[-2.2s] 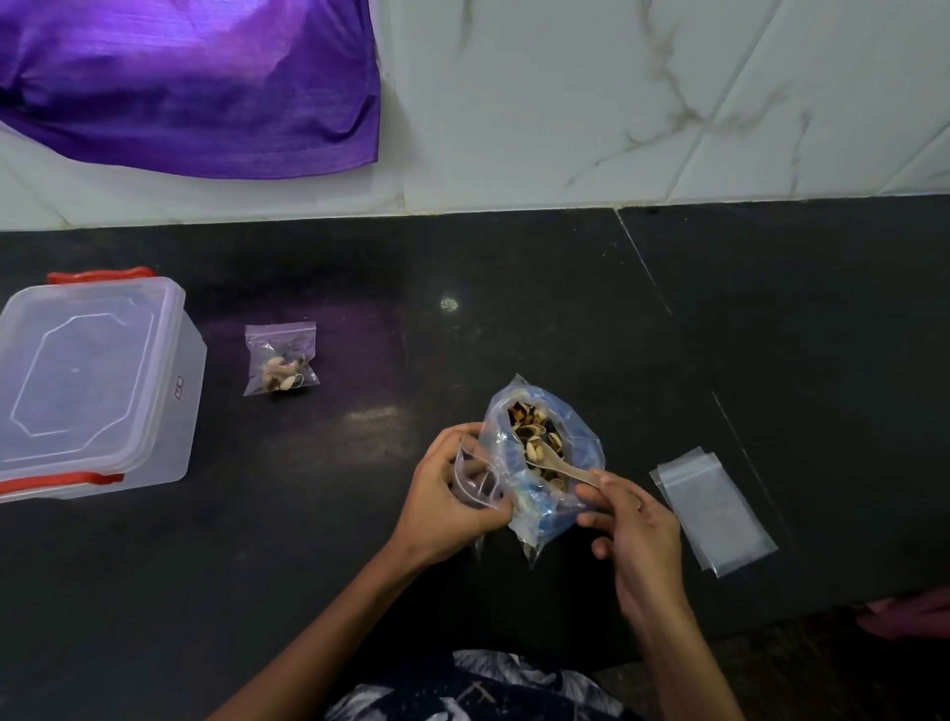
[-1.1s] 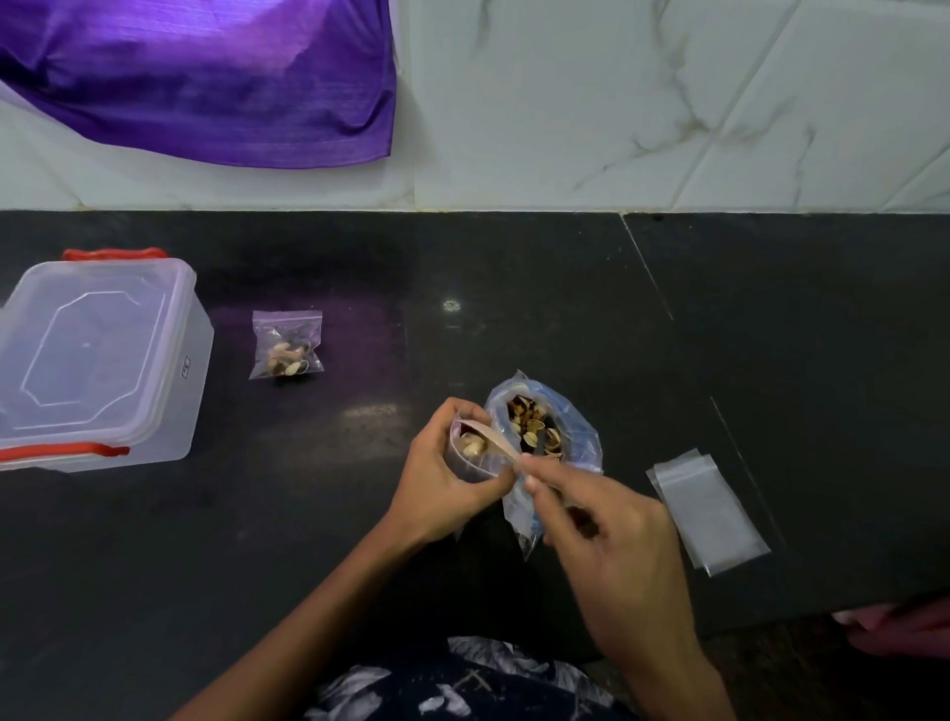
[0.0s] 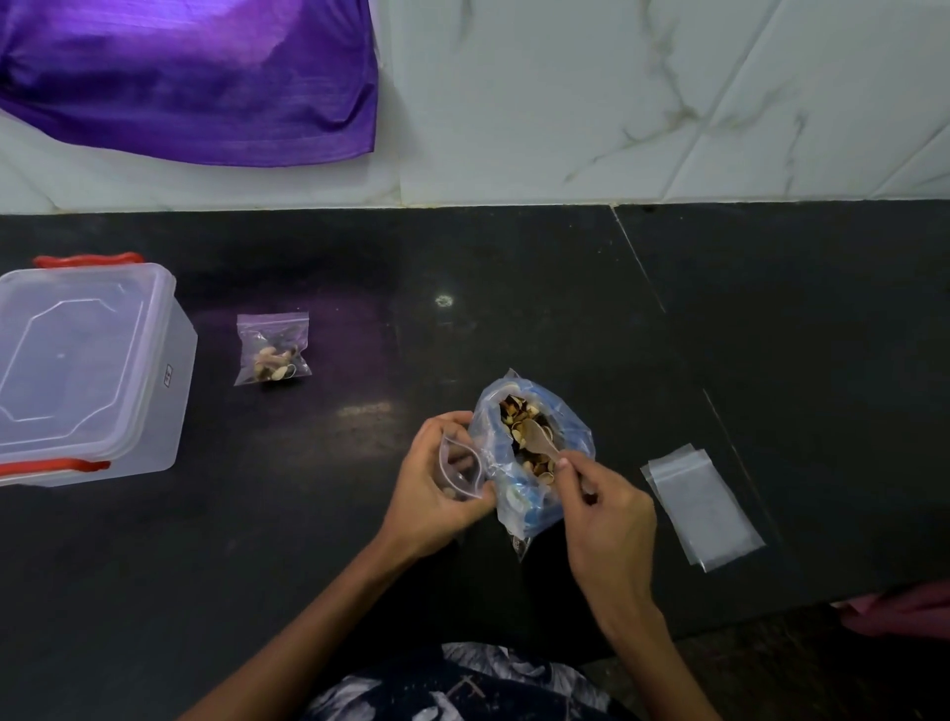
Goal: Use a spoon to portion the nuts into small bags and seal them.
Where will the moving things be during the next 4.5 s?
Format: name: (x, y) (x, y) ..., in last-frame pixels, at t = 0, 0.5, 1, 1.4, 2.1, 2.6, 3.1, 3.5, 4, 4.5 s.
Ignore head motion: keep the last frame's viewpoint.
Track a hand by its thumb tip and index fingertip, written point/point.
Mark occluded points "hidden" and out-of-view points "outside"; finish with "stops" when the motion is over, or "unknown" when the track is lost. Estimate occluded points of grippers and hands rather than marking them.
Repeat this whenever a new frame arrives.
wooden spoon: (558, 458) (560, 464) (598, 457) (554, 441) (531, 437) (562, 451) (545, 465) (549, 457) (549, 454) (568, 464)
small clear zip bag: (462, 473) (468, 479) (455, 465) (462, 442) (461, 442) (456, 460) (464, 460) stops
left hand: (501, 485)/(479, 446) (510, 490)/(491, 450) (506, 475)/(475, 435) (506, 450)/(482, 414) (504, 447)/(481, 413) (495, 466)/(476, 437) (503, 469)/(488, 436) (507, 475)/(502, 438) (511, 476)/(496, 446) (510, 475)/(492, 442)
right hand: (560, 463)/(556, 448) (576, 465)/(566, 462) (624, 466)/(612, 456) (590, 452)/(572, 431) (544, 477)/(542, 431) (552, 480)/(555, 460) (556, 465)/(546, 452) (566, 455)/(553, 449) (565, 464)/(545, 454) (591, 481)/(570, 467)

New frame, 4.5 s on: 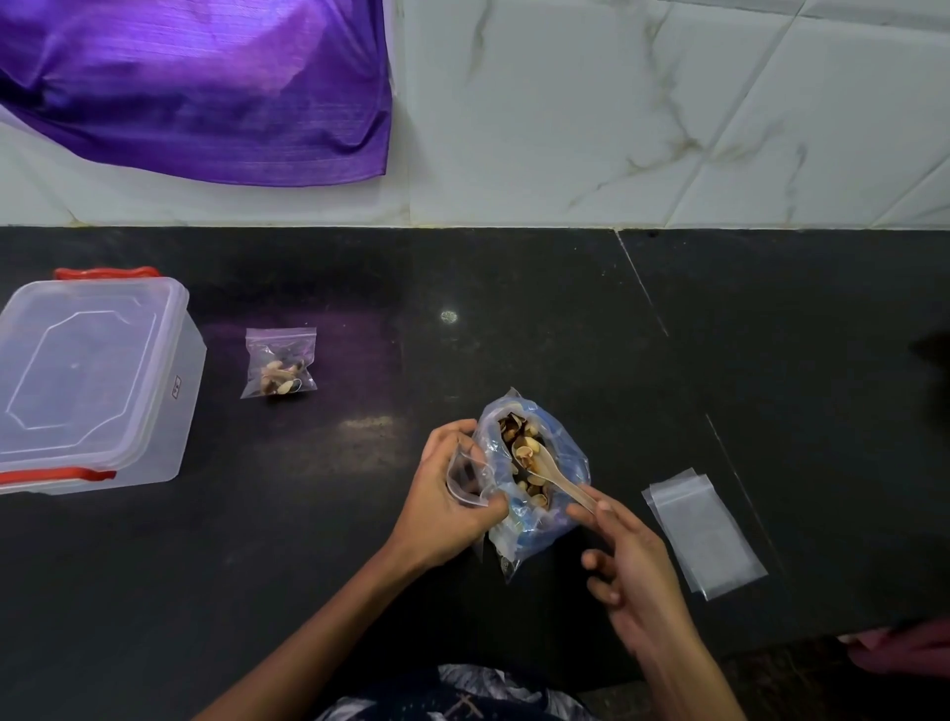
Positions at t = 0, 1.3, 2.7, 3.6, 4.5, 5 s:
wooden spoon: (568, 486) (524, 453) (560, 480) (575, 483) stops
small clear zip bag: (468, 482) (479, 451) (457, 440) (362, 464) (348, 458) (304, 425)
left hand: (511, 496)/(494, 461) (529, 463)/(496, 426) (497, 452)/(461, 416) (340, 412)/(366, 416) (309, 421)/(330, 426) (265, 407)/(283, 411)
right hand: (591, 504)/(571, 489) (539, 507)/(528, 458) (545, 470)/(565, 426) (354, 415)/(341, 418) (363, 410)/(355, 424) (301, 405)/(297, 401)

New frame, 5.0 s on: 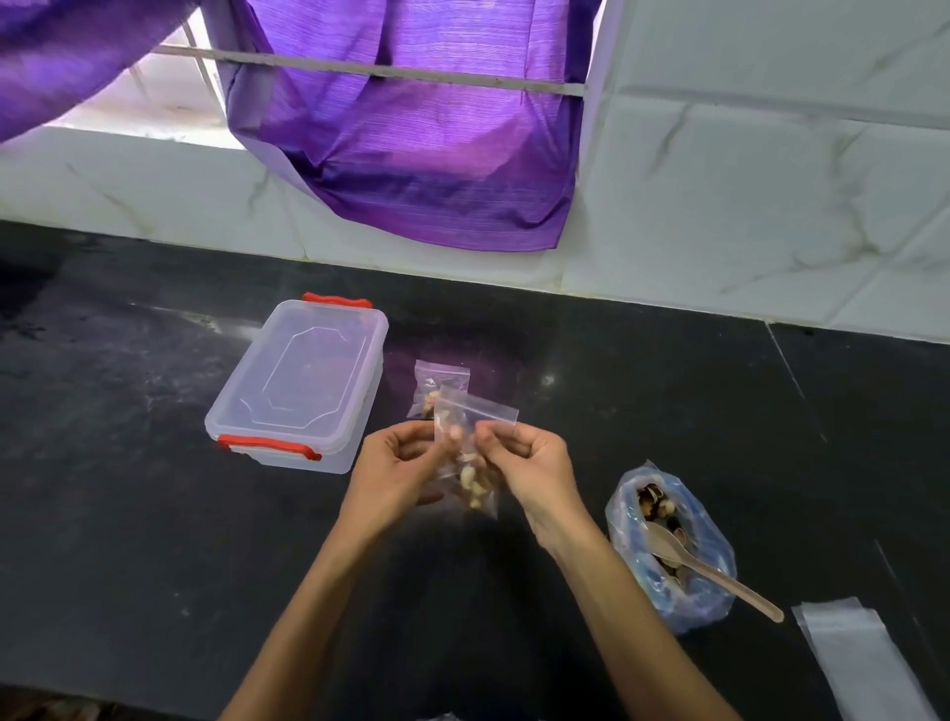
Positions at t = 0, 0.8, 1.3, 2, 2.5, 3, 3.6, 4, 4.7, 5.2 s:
small clear zip bag: (471, 452) (442, 416) stops
small clear zip bag: (865, 669) (865, 669) (865, 669) (865, 669) (853, 666) (897, 676) (640, 494) (556, 478) (546, 437) (558, 458)
left hand: (457, 429)/(463, 436) (414, 407)/(403, 394) (438, 425)/(400, 398) (786, 586)/(778, 536) (822, 617)/(809, 565) (765, 576)/(760, 542) (637, 460)/(647, 499) (556, 468)/(572, 502) (572, 459)/(578, 459) (562, 458)/(570, 470)
right hand: (475, 434)/(472, 429) (457, 407)/(469, 400) (487, 406)/(490, 402) (896, 615)/(907, 606) (841, 657)/(900, 643) (916, 645)/(919, 649) (617, 486)/(619, 485) (573, 486)/(565, 463) (559, 435)/(540, 440) (567, 450)/(552, 445)

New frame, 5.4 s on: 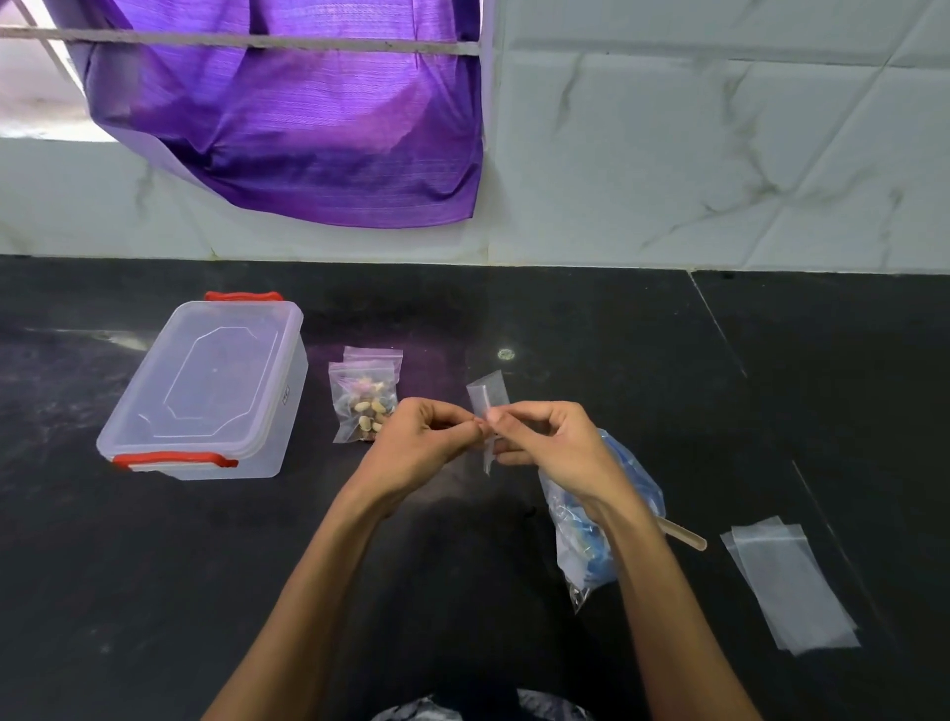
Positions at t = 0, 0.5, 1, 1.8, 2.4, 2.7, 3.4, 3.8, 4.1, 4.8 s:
wooden spoon: (663, 526) (663, 526) (663, 526) (663, 526) (663, 526) (663, 526) (657, 498) (654, 516) (644, 524) (630, 528)
small clear zip bag: (488, 418) (486, 430) (494, 437) (514, 444) (526, 458) (525, 464) (539, 493) (546, 531) (549, 536) (555, 544)
left hand: (488, 423)/(499, 440) (493, 421)/(494, 442) (488, 429)/(473, 427) (517, 459)/(514, 381) (558, 499)/(545, 410) (566, 479)/(550, 417) (591, 525)/(563, 451) (595, 566)/(578, 496) (599, 571)/(581, 509) (601, 567)/(580, 519)
right hand: (488, 415)/(476, 414) (491, 415)/(476, 425) (493, 433)/(493, 429) (519, 445)/(497, 399) (537, 437)/(518, 430) (616, 444)/(598, 436) (647, 492)/(646, 495) (642, 495)/(634, 503) (642, 501)/(638, 519) (644, 522)/(626, 519)

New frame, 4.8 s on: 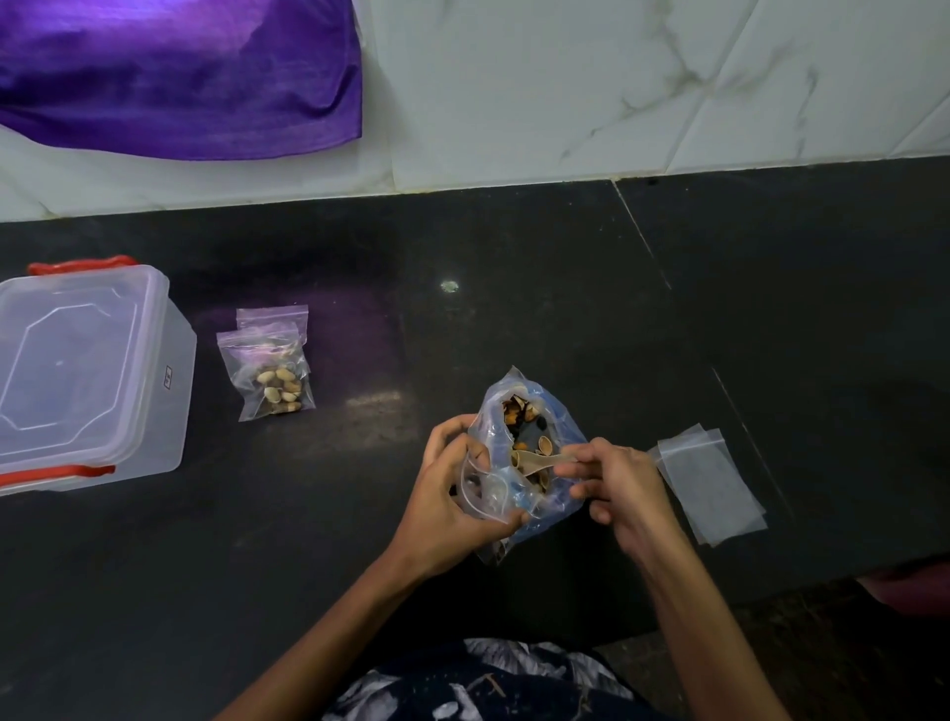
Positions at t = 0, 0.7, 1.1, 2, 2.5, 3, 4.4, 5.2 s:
wooden spoon: (563, 459) (588, 451) (560, 429) (561, 446) (565, 472) (564, 466) (486, 488) (561, 460)
small clear zip bag: (484, 495) (468, 465) (477, 442) (460, 491) (471, 500) (472, 499) (456, 473) (464, 482)
left hand: (531, 510)/(507, 466) (517, 483)/(483, 428) (523, 461)/(494, 412) (502, 496)/(480, 450) (508, 500)/(483, 461) (510, 501)/(481, 460) (505, 483)/(470, 438) (490, 493)/(472, 459)
right hand: (575, 453)/(557, 453) (619, 454)/(596, 449) (588, 421)/(555, 414) (567, 453)/(545, 435) (584, 461)/(565, 466) (583, 469)/(560, 467) (498, 503)/(474, 470) (571, 455)/(547, 459)

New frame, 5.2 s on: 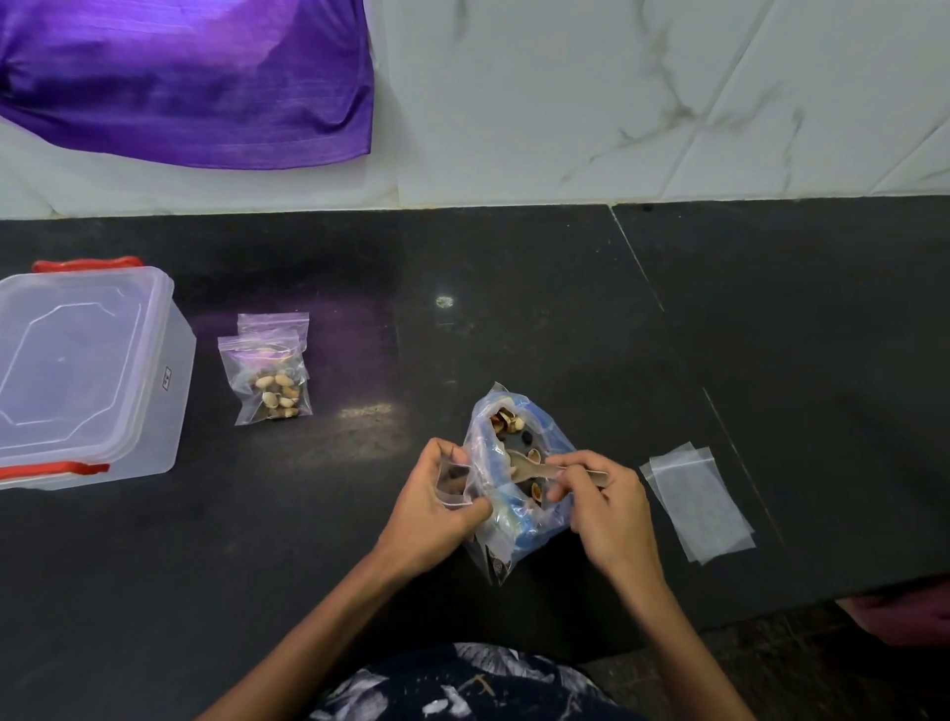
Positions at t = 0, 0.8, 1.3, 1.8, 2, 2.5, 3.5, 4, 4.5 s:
wooden spoon: (557, 471) (559, 470) (592, 466) (506, 472) (500, 474) (576, 456) (552, 478) stops
small clear zip bag: (459, 492) (460, 501) (448, 483) (454, 460) (455, 460) (439, 449) (393, 441) (361, 432) (359, 437)
left hand: (484, 503)/(468, 469) (501, 510)/(472, 471) (492, 489)/(460, 454) (500, 470)/(470, 426) (509, 467)/(472, 424) (478, 457)/(452, 412) (402, 393)/(386, 395) (339, 377)/(346, 399) (337, 381)/(350, 394)
right hand: (565, 468)/(542, 471) (574, 476)/(557, 468) (625, 476)/(598, 465) (513, 488)/(481, 460) (501, 496)/(476, 458) (593, 447)/(588, 449) (398, 382)/(386, 384) (360, 380)/(343, 385) (360, 376)/(347, 385)

